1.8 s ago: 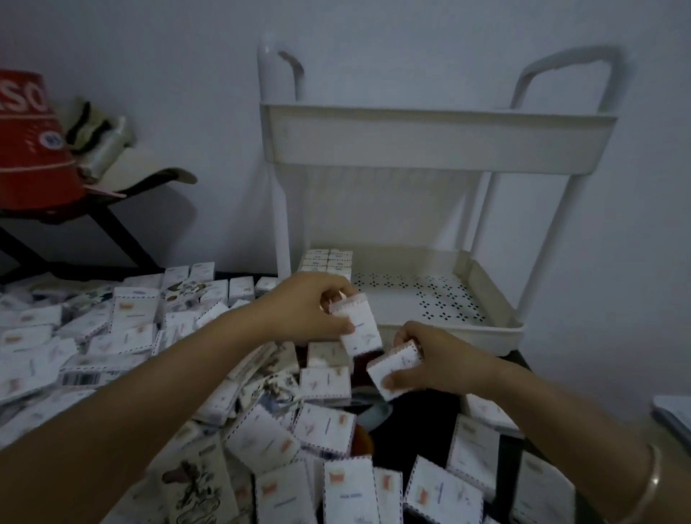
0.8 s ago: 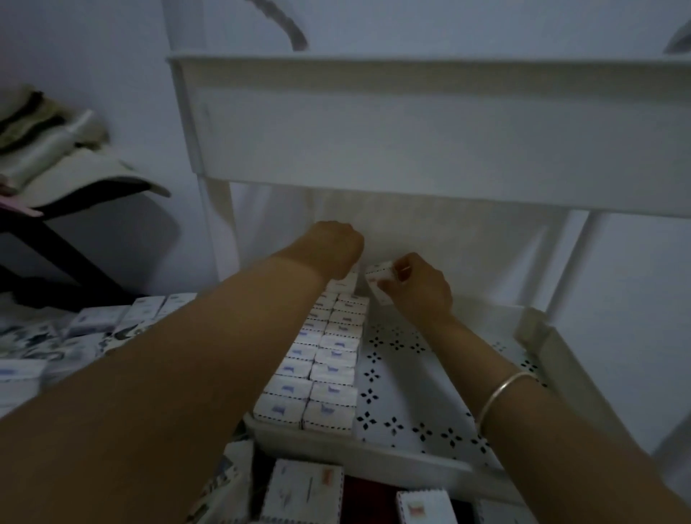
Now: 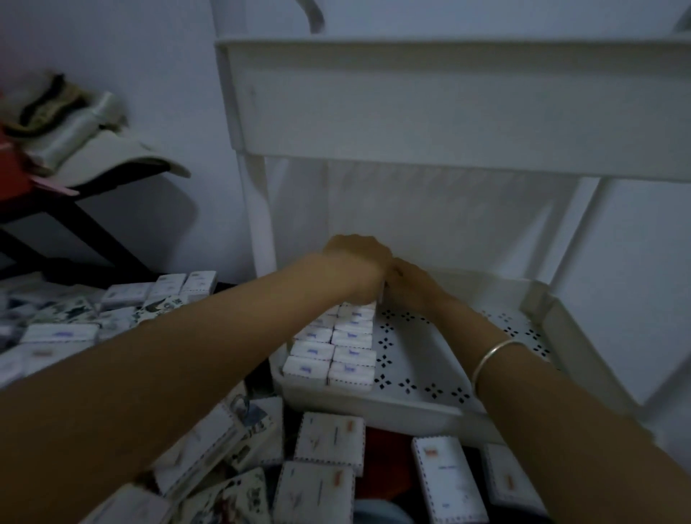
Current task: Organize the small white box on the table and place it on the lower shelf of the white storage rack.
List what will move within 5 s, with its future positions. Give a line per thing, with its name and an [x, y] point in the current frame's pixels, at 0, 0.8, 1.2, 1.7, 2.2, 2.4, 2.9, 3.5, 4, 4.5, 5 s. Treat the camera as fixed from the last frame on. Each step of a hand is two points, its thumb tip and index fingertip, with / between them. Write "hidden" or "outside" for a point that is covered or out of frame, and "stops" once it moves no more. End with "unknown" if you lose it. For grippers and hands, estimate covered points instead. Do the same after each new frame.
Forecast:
small white box: [314, 495] [324, 492] [337, 497] [382, 309] [368, 243] [356, 237] [356, 241] [351, 256] hidden hidden hidden
small white box: [448, 479] [448, 479] [442, 465] [432, 480] [399, 286] [397, 291] [391, 290] [398, 294] [400, 294] [398, 295] [404, 274]
left hand: [366, 277]/[376, 272] [337, 508]/[343, 447] [349, 520]/[367, 453] [384, 312]/[391, 277] [369, 217]/[373, 210] [350, 209]/[355, 202] [345, 220]/[350, 211] [343, 243]/[350, 234] [345, 251]/[350, 238] [338, 245]/[343, 250] [361, 271]/[373, 257]
right hand: [384, 270]/[380, 266] [443, 389]/[419, 380] [446, 476]/[430, 412] [429, 485]/[412, 413] [410, 244]/[387, 265] [386, 246]/[384, 252] [357, 264]/[363, 282] [362, 269]/[352, 272] [378, 270]/[372, 279] [381, 277]/[374, 280] [400, 241]/[390, 250]

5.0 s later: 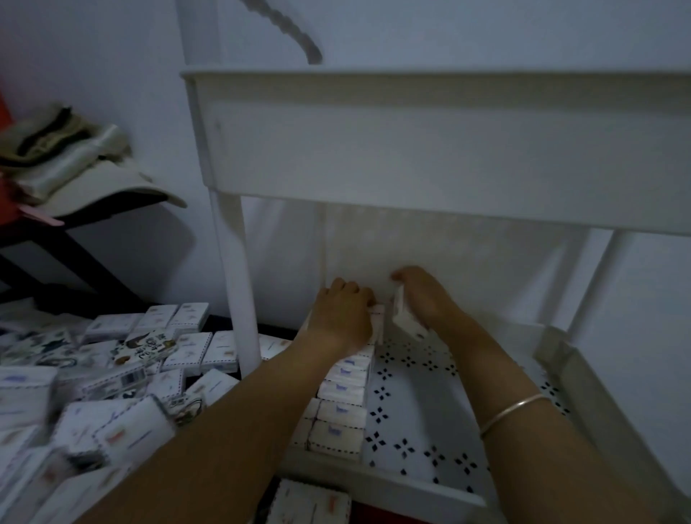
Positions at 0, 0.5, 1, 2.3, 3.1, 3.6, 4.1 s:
small white box: [406, 313] [384, 294] [371, 313] hidden hidden hidden hidden
small white box: hidden hidden hidden outside [363, 505] [392, 426] [388, 466]
small white box: outside outside outside outside outside [481, 435] [443, 456]
left hand: [359, 309]/[372, 294] [359, 304]/[373, 292] [347, 305]/[352, 289] outside outside/[414, 481] [391, 445]/[412, 401] [412, 492]/[423, 471]
right hand: [401, 278]/[391, 286] [385, 291]/[384, 268] [396, 300]/[375, 296] outside outside [466, 436]/[486, 413] [436, 466]/[441, 443]

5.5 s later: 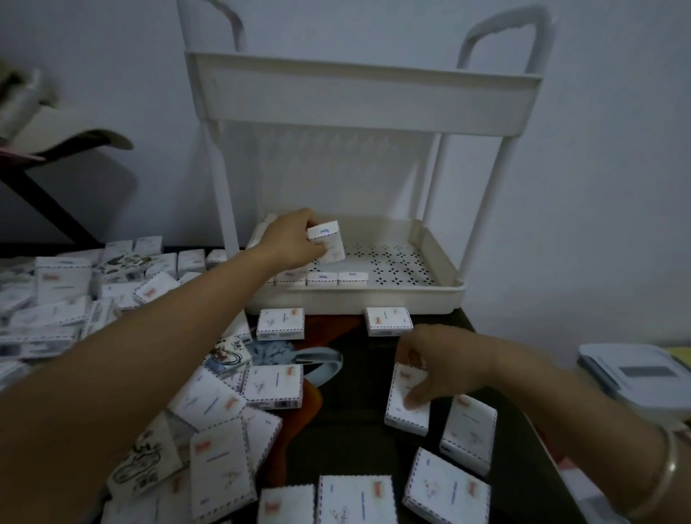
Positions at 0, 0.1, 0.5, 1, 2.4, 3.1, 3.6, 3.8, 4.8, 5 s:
small white box: [326, 242] [327, 248] [323, 268] stops
small white box: [408, 399] [405, 397] [364, 292] [353, 266] stops
small white box: [272, 386] [272, 386] [272, 386] [272, 386] [319, 242] [319, 257] stops
small white box: [388, 321] [388, 321] [388, 321] [388, 321] [380, 323] [372, 327] [367, 218] [350, 247] [346, 260] [346, 260]
small white box: [281, 323] [281, 323] [281, 323] [281, 323] [281, 323] [281, 323] [281, 323] [281, 323] [303, 350] [320, 347]
left hand: [324, 247]/[319, 232] [325, 252]/[322, 231] [317, 268]/[330, 260] [307, 266]/[321, 255] [323, 239]/[319, 215] [318, 255]/[327, 242] [315, 249]/[318, 260] [309, 251]/[299, 268] [311, 360]/[327, 324] [324, 357]/[334, 330]
right hand: [402, 398]/[392, 357] [395, 391]/[387, 357] [367, 275]/[367, 266] [345, 262]/[342, 248] [377, 323]/[376, 298] [366, 338]/[357, 292] [361, 213]/[376, 204] [347, 245]/[346, 233] [381, 252]/[380, 241] [394, 282]/[391, 275]

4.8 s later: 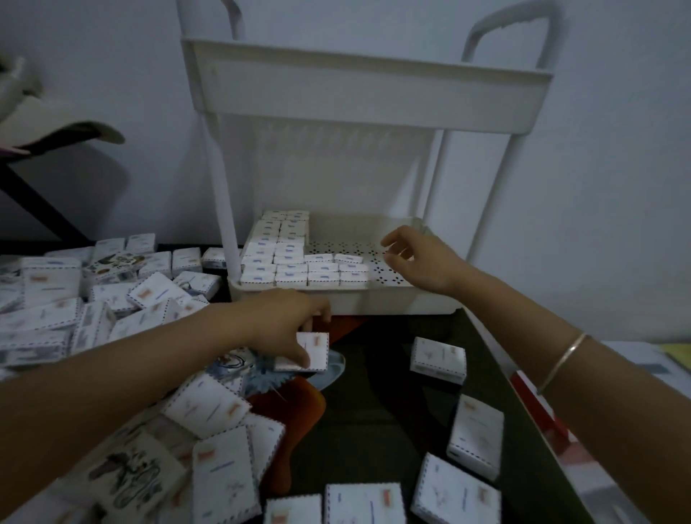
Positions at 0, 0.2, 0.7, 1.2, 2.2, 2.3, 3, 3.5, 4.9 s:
small white box: [304, 352] [322, 349] [332, 324] [318, 232] [317, 252] stops
small white box: [438, 360] [438, 360] [424, 349] [379, 311] [342, 253] stops
small white box: [225, 475] [225, 475] [225, 475] [225, 475] [225, 475] [225, 475] [245, 453] [251, 439] [321, 247]
small white box: [293, 511] [293, 511] [293, 511] [293, 511] [293, 511] [293, 511] [293, 511] [305, 504] [347, 237]
left hand: [313, 363]/[329, 325] [326, 359]/[336, 331] [335, 323]/[352, 300] [316, 233]/[315, 215] [302, 255]/[316, 226] [303, 260]/[321, 239] [230, 491]/[247, 411] [242, 462]/[256, 403] [305, 239]/[327, 241]
right hand: [384, 251]/[382, 240] [398, 282]/[395, 276] [429, 369]/[424, 329] [381, 307]/[380, 277] [347, 244]/[341, 247] [348, 243]/[346, 240] [297, 438]/[283, 433] [281, 518]/[285, 463] [333, 233]/[348, 234]

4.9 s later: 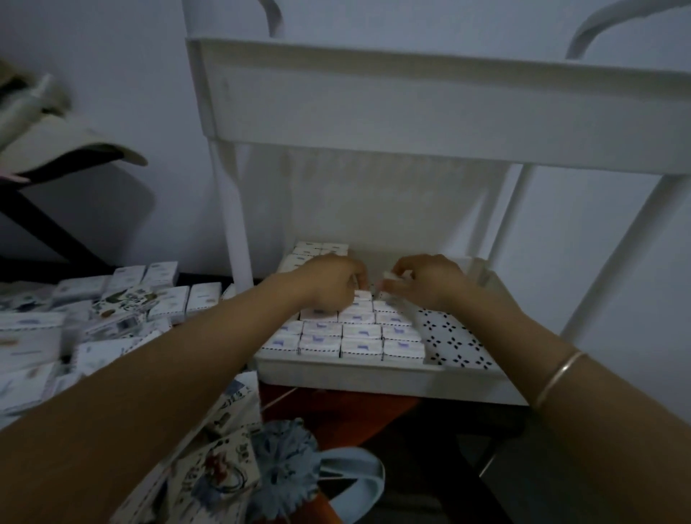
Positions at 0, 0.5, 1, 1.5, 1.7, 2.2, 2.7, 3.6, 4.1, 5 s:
small white box: outside outside outside outside outside outside [351, 350] [369, 248] [359, 252] [365, 278]
small white box: outside outside outside outside outside outside [455, 346] [394, 271] [387, 286] [382, 287]
left hand: [340, 284]/[367, 286] [351, 316]/[377, 320] outside outside outside/[331, 521] outside/[342, 459] [354, 332]/[363, 303] [365, 239]/[359, 235] [350, 251]/[370, 242] [365, 262]/[396, 240]
right hand: [375, 280]/[393, 279] [416, 269]/[417, 268] [379, 474]/[361, 452] outside outside outside [464, 346]/[451, 313] [392, 262]/[390, 252] [382, 282]/[379, 269] [387, 282]/[376, 286]

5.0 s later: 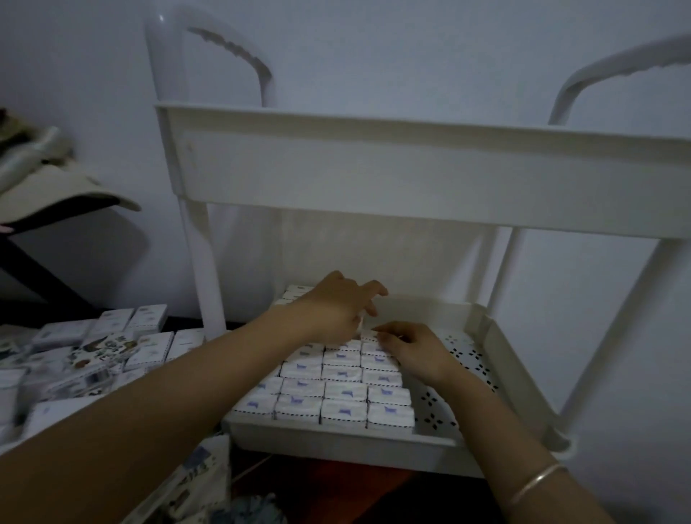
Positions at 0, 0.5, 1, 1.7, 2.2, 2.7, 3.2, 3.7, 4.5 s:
small white box: [355, 327] [354, 339] [341, 364] [341, 364] [341, 364] hidden hidden hidden hidden
small white box: outside outside outside outside outside [338, 310] [351, 321] [341, 324] [341, 324]
small white box: outside outside outside outside outside [428, 327] [383, 306] [372, 327] [372, 327]
left hand: [355, 310]/[388, 287] [352, 341]/[370, 303] outside outside outside [343, 303]/[337, 282] [344, 318]/[356, 304] [307, 334]/[340, 315] outside
right hand: [380, 331]/[369, 335] [401, 328]/[396, 320] outside/[488, 523] outside outside [422, 340]/[436, 293] [363, 301]/[402, 299] [377, 295]/[398, 289] unknown

